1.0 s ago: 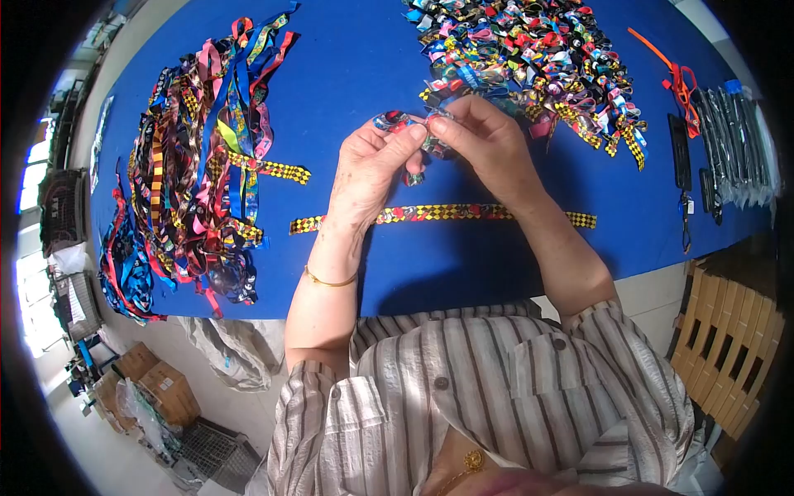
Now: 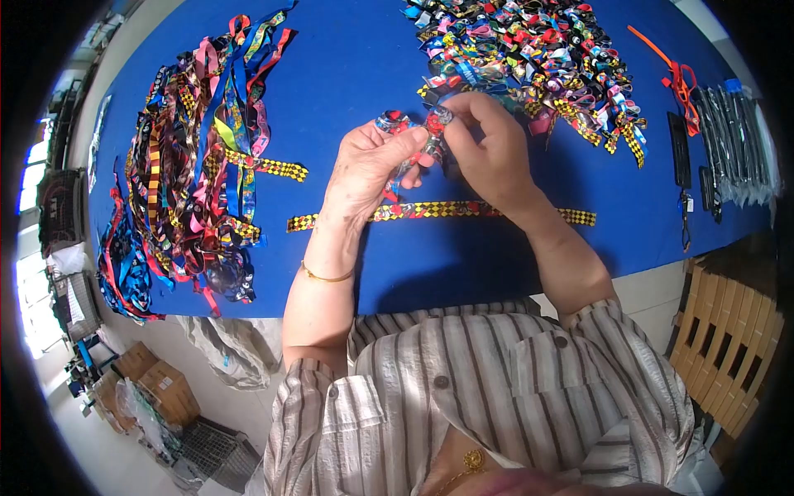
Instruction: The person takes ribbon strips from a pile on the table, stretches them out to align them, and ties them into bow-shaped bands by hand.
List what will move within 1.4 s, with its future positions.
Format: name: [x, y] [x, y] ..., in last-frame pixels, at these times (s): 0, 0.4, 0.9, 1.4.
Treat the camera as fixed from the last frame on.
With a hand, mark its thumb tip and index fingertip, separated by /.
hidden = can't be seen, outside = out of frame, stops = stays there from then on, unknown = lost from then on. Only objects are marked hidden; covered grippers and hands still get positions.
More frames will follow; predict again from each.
left hand: [420, 128]/[425, 140] [421, 129]/[417, 133] [406, 122]/[412, 123] [407, 116]/[400, 126]
right hand: [450, 119]/[449, 111] [440, 127]/[435, 114] [426, 132]/[429, 126] [433, 132]/[438, 125]

